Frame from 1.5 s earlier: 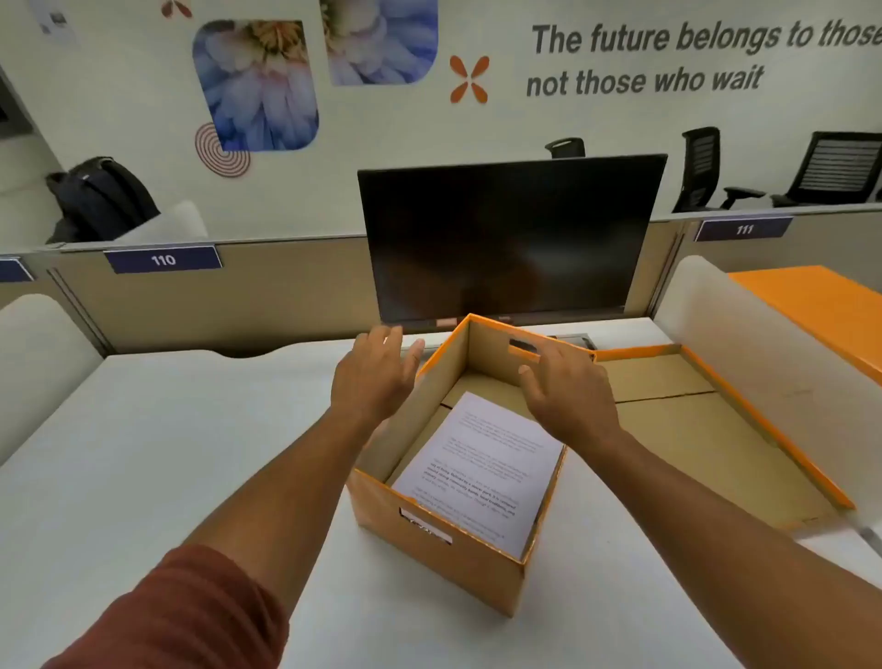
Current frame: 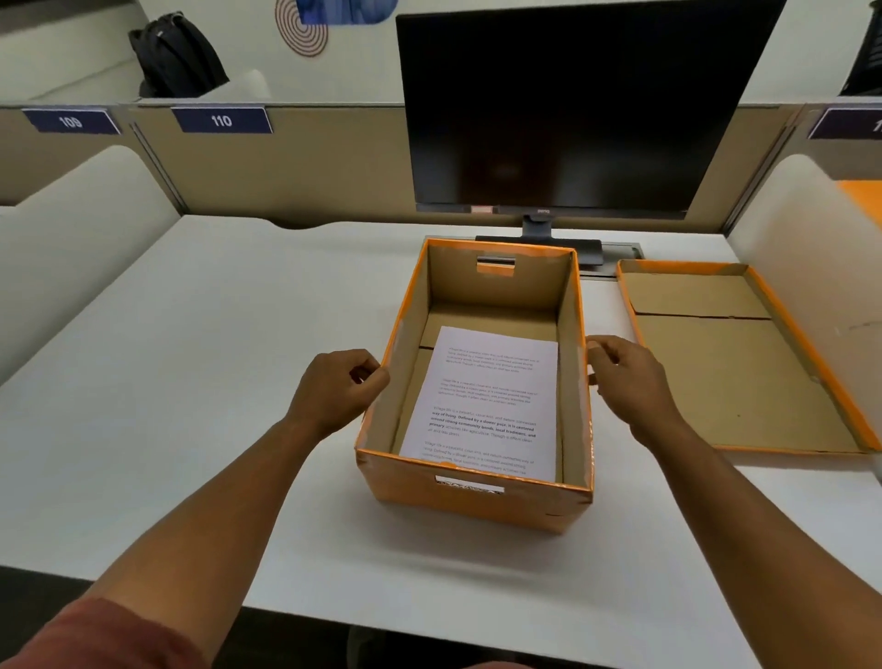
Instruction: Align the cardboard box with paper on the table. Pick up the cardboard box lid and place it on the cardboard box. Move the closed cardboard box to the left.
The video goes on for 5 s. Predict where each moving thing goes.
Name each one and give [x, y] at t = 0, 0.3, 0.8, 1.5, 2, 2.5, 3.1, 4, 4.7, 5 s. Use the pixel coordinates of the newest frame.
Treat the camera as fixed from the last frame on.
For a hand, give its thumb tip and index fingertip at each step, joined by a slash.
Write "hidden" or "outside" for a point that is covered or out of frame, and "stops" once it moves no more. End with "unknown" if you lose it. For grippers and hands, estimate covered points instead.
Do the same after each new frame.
orange cardboard box lid: [730, 356] [730, 356] [732, 360] [723, 315] [690, 176] [528, 197] [493, 319] [491, 347] [493, 348] [491, 359]
left hand: [384, 372]/[382, 386] [384, 325]/[374, 354] [451, 321]/[447, 335] [436, 318]/[445, 322] [426, 357]/[434, 365] [357, 362]/[392, 355] [365, 377]/[372, 398] [380, 390]/[384, 383] [413, 331]/[397, 294] [435, 288]/[422, 290]
right hand: [591, 343]/[582, 344] [633, 398]/[648, 379] [694, 439]/[685, 435] [814, 360]/[816, 333] outside [811, 434]/[781, 367] [610, 458]/[599, 447] [595, 457]/[595, 425] [551, 351]/[574, 321] [518, 337]/[538, 292]

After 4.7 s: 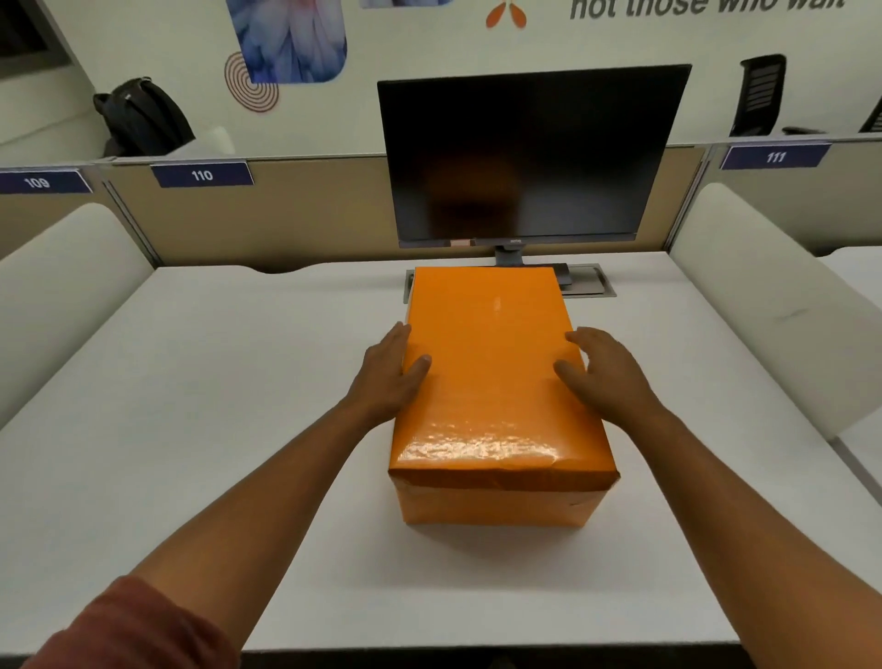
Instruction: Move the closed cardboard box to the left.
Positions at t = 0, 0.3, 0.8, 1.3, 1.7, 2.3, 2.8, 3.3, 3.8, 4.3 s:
orange cardboard box: [496, 502] [496, 502] [496, 502] [504, 501] [487, 484] [309, 442] [132, 413] [49, 398] [48, 409] [33, 405]
orange cardboard box lid: [493, 366] [493, 371] [493, 376] [498, 372] [475, 353] [308, 320] [158, 302] [94, 298] [91, 311] [62, 308]
left hand: [429, 353]/[407, 322] [442, 314]/[426, 317] [437, 324]/[422, 307] [420, 341]/[412, 350] [393, 337]/[392, 350] [202, 324]/[228, 339] [52, 303]/[73, 312] outside/[24, 288] [30, 312]/[30, 300] [34, 315]/[34, 311]
right hand: [555, 359]/[569, 331] [521, 351]/[531, 310] [521, 355]/[527, 322] [572, 336]/[562, 351] [540, 328]/[536, 335] [370, 289]/[374, 294] [223, 272]/[232, 280] [161, 279]/[172, 285] [157, 293]/[196, 284] [133, 296]/[152, 289]

